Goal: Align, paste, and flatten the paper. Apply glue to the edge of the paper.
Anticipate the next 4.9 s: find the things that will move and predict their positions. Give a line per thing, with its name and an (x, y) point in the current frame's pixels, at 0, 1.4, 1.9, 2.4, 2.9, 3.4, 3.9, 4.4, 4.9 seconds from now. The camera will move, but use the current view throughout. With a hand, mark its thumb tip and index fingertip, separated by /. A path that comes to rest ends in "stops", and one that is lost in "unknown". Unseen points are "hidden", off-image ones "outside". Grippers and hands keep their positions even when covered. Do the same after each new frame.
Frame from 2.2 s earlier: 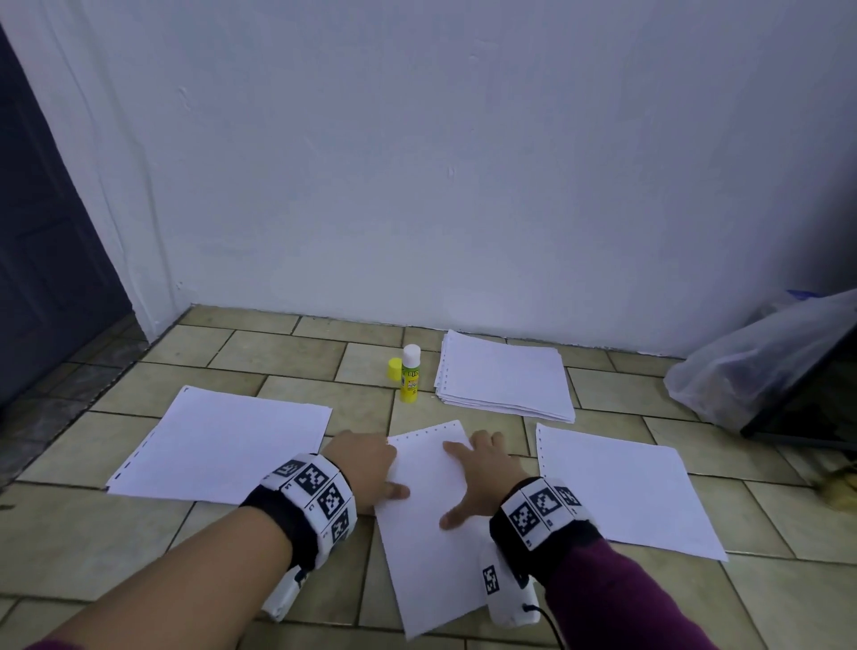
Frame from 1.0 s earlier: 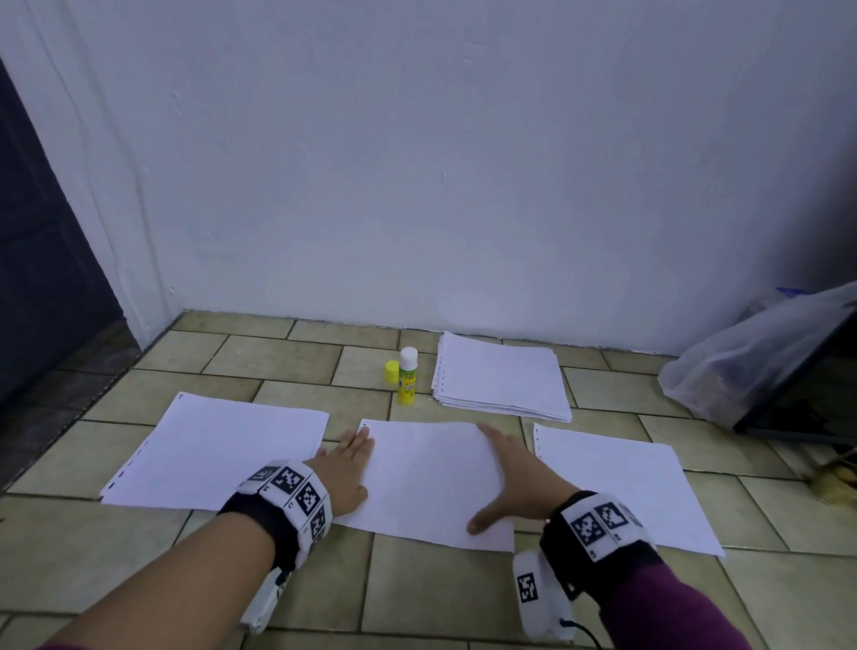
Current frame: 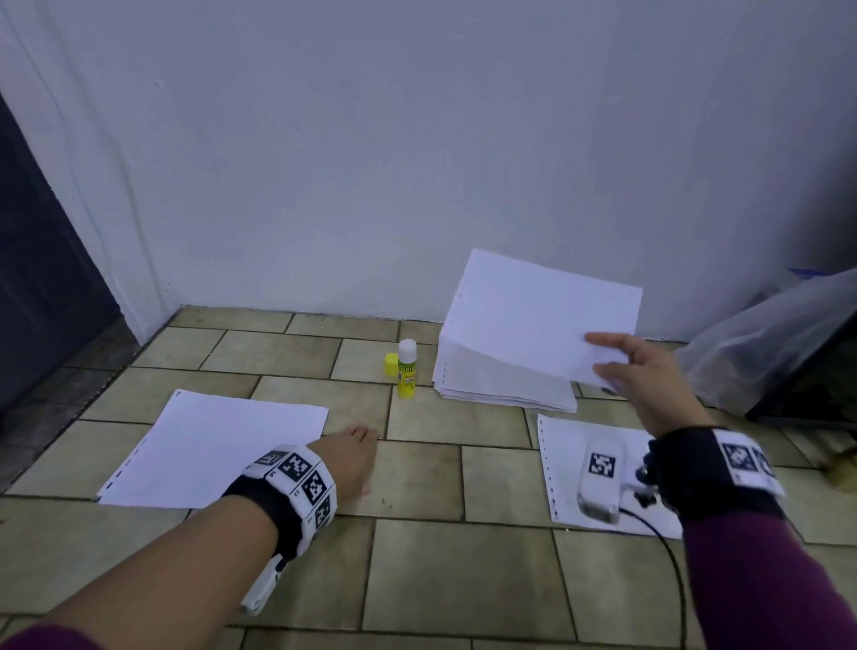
white perforated paper sheet: (540, 318) (506, 362) stops
white perforated paper sheet: (214, 449) (214, 449) (214, 449) (219, 445) (220, 449) (369, 482) (424, 485) (421, 484) (418, 474)
yellow glue stick: (407, 369) (407, 369) (407, 369) (407, 369) (407, 369) (407, 369) (407, 369) (407, 369) (475, 380)
left hand: (369, 477)/(374, 420) (370, 475)/(377, 417) (300, 493)/(277, 447) (306, 454)/(290, 418) (285, 464)/(268, 467) (459, 483)/(434, 481) (437, 512)/(442, 457) (429, 513)/(432, 459) (439, 502)/(441, 440)
right hand: (596, 371)/(583, 339) (528, 547)/(553, 441) (526, 540)/(554, 436) (510, 474)/(546, 446) (551, 453)/(548, 440) (550, 463)/(545, 453) (552, 467)/(557, 459) (409, 383)/(420, 352) (465, 389)/(476, 377)

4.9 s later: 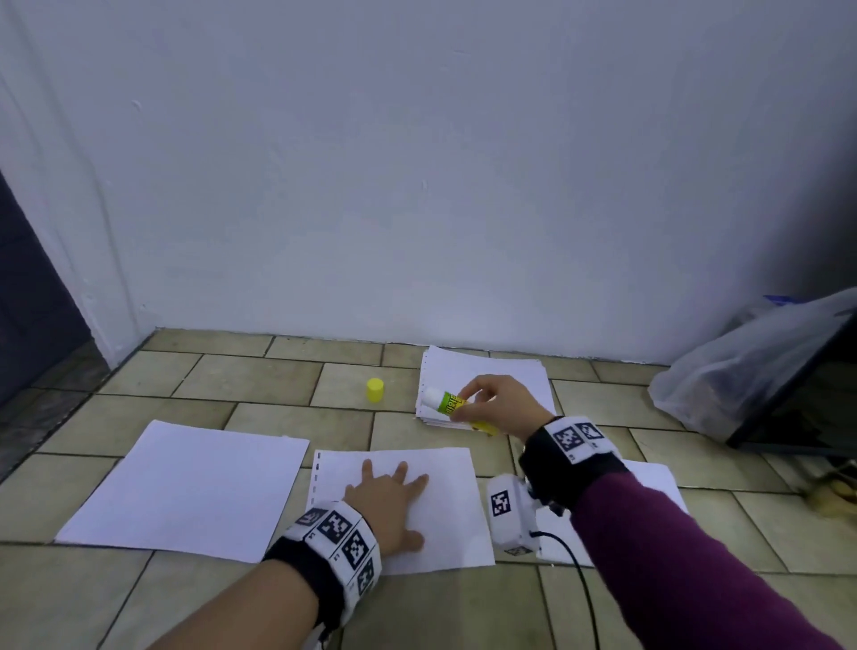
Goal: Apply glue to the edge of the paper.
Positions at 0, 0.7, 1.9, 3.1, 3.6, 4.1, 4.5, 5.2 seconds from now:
white perforated paper sheet: (399, 509) (402, 507) (404, 535) (414, 535) (391, 524) (382, 522) (392, 518) (416, 542)
yellow glue stick: (458, 409) (474, 434) (471, 427) (496, 512) (488, 438) (445, 434) (467, 487) (479, 442)
left hand: (422, 538)/(424, 470) (421, 535)/(420, 474) (403, 546)/(417, 477) (397, 535)/(412, 485) (402, 525)/(417, 482) (397, 525)/(414, 475) (399, 524)/(415, 473) (403, 532)/(406, 482)
right hand: (448, 418)/(459, 406) (468, 444)/(470, 427) (464, 425)/(473, 413) (489, 517)/(498, 500) (484, 439)/(490, 425) (446, 438)/(443, 419) (466, 490)/(457, 467) (473, 442)/(479, 427)

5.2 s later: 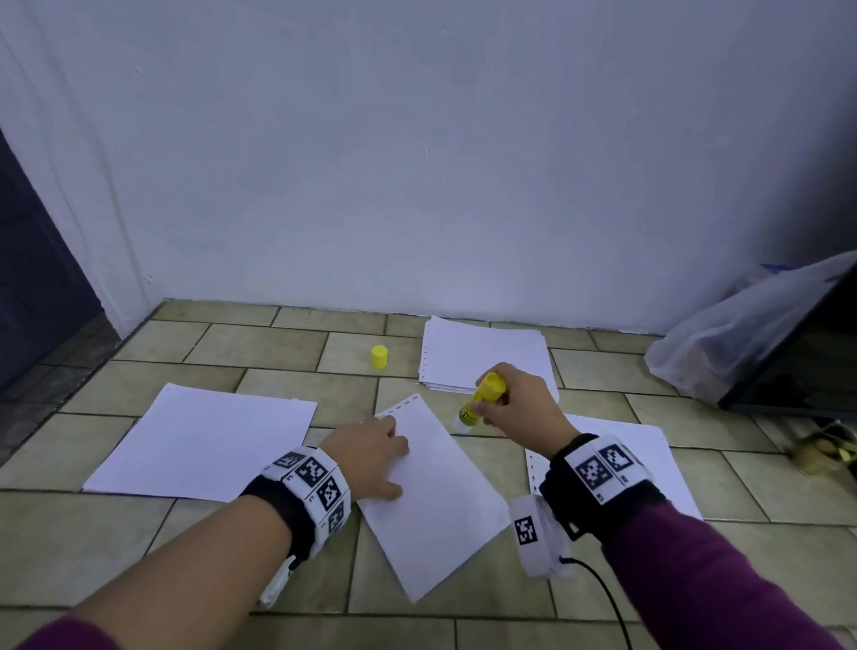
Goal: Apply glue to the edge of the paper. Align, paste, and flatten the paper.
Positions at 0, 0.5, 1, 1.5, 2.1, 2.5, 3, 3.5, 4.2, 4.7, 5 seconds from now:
white perforated paper sheet: (420, 489) (422, 489) (421, 486) (422, 482) (411, 454) (404, 456) (422, 458) (423, 457) (432, 455) stops
white perforated paper sheet: (623, 456) (623, 456) (623, 456) (623, 456) (623, 456) (623, 456) (623, 456) (623, 456) (604, 468) stops
yellow glue stick: (479, 401) (421, 391) (476, 451) (480, 399) (411, 369) (395, 369) stops
left hand: (407, 484)/(410, 441) (406, 484)/(400, 429) (406, 484)/(400, 429) (362, 463)/(392, 430) (377, 469)/(368, 409) (377, 468)/(370, 408) (373, 471)/(367, 411) (374, 473)/(366, 414) (374, 488)/(370, 413) stops
right hand: (474, 401)/(480, 387) (423, 393)/(419, 377) (475, 453)/(462, 432) (481, 400)/(500, 393) (403, 382)/(418, 358) (396, 377)/(405, 355) (458, 390)/(469, 385) (518, 493)/(542, 439) (542, 493)/(550, 450) (545, 502)/(549, 452) (556, 454)/(569, 448)

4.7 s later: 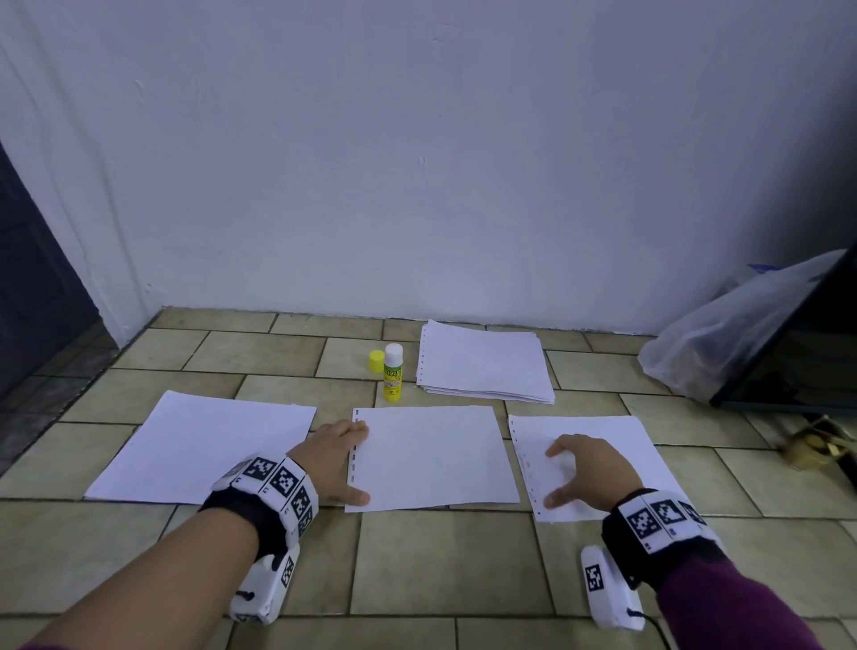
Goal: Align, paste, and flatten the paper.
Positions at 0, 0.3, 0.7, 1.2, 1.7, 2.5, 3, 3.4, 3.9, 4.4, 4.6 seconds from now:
white perforated paper sheet: (600, 466) (603, 462) (611, 442) (441, 456) (434, 463) stops
left hand: (373, 492)/(368, 417) (374, 490)/(369, 416) (376, 492)/(369, 417) (376, 505)/(371, 422) (360, 492)/(367, 434) (357, 499)/(363, 439) (358, 497)/(367, 438) (359, 499)/(369, 437) (352, 514)/(354, 440) (354, 510)/(362, 433) (371, 507)/(363, 436)
right hand: (543, 501)/(546, 452) (553, 454)/(565, 448) (553, 406)/(566, 391) (382, 443)/(396, 426) (388, 457)/(399, 441) (366, 489)/(389, 428) (366, 488)/(384, 432) (366, 488)/(384, 431) (366, 492)/(383, 428) (378, 465)/(385, 427) (385, 471)/(384, 427)

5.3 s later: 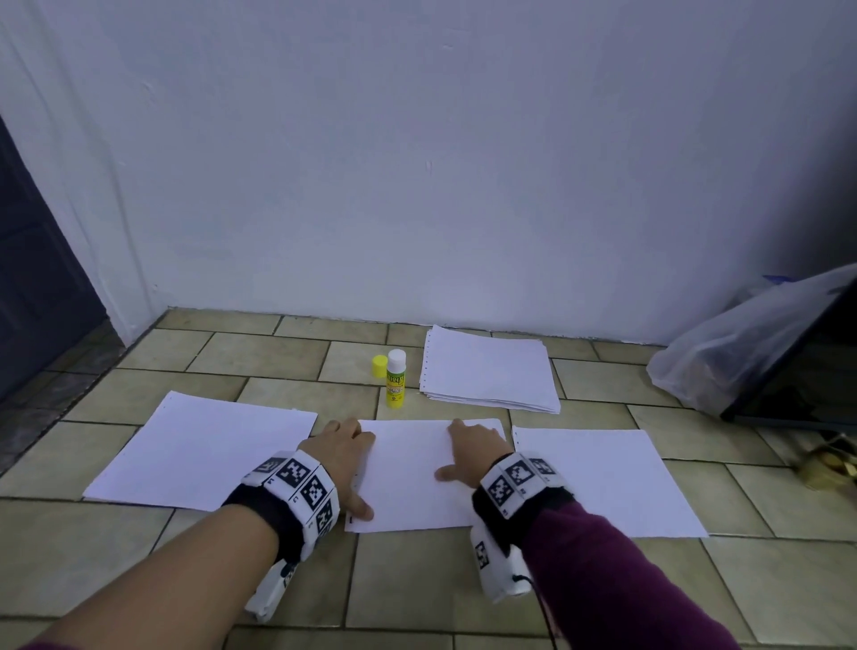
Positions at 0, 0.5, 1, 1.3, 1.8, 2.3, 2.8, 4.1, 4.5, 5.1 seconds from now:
white perforated paper sheet: (428, 473) (433, 485) (413, 526) (404, 518) (408, 514) (414, 518) (410, 491) (412, 526) (416, 529) (414, 522)
left hand: (375, 512)/(373, 433) (392, 494)/(368, 439) (384, 512)/(396, 478) (373, 520)/(368, 424) (375, 521)/(356, 426) (373, 489)/(354, 445) (362, 505)/(358, 450) (398, 516)/(393, 474) (391, 525)/(378, 440) (396, 508)/(360, 458)
right hand: (432, 469)/(454, 430) (453, 476)/(473, 442) (412, 485)/(434, 452) (403, 494)/(392, 447) (407, 452)/(405, 426) (424, 465)/(421, 438) (361, 488)/(374, 440) (422, 476)/(424, 443) (392, 502)/(378, 447) (414, 516)/(439, 462)

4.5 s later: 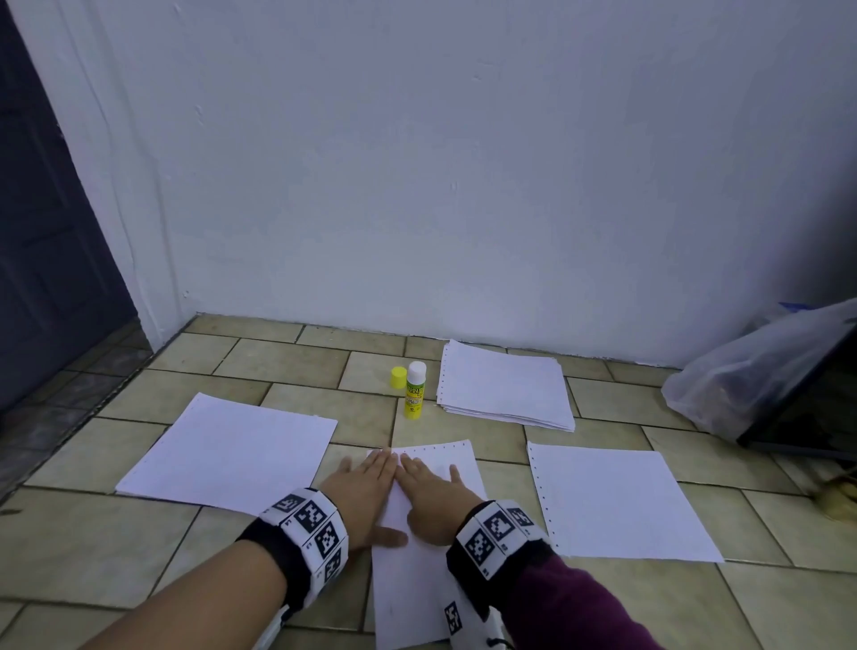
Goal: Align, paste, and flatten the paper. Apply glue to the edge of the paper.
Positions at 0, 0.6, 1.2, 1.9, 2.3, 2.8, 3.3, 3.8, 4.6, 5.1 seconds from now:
white perforated paper sheet: (431, 539) (430, 532) (433, 507) (442, 503) (441, 503) (493, 478) (532, 349) (500, 379) (508, 382) (508, 382)
left hand: (408, 534)/(396, 450) (413, 516)/(378, 467) (394, 529)/(373, 443) unknown
right hand: (409, 511)/(396, 456) (430, 526)/(455, 474) (460, 544)/(490, 445) (485, 485)/(511, 438) (484, 500)/(476, 472) (546, 470)/(536, 459) (577, 359)/(567, 353) (532, 388)/(531, 379) (522, 510)/(539, 423) (521, 574)/(537, 456)

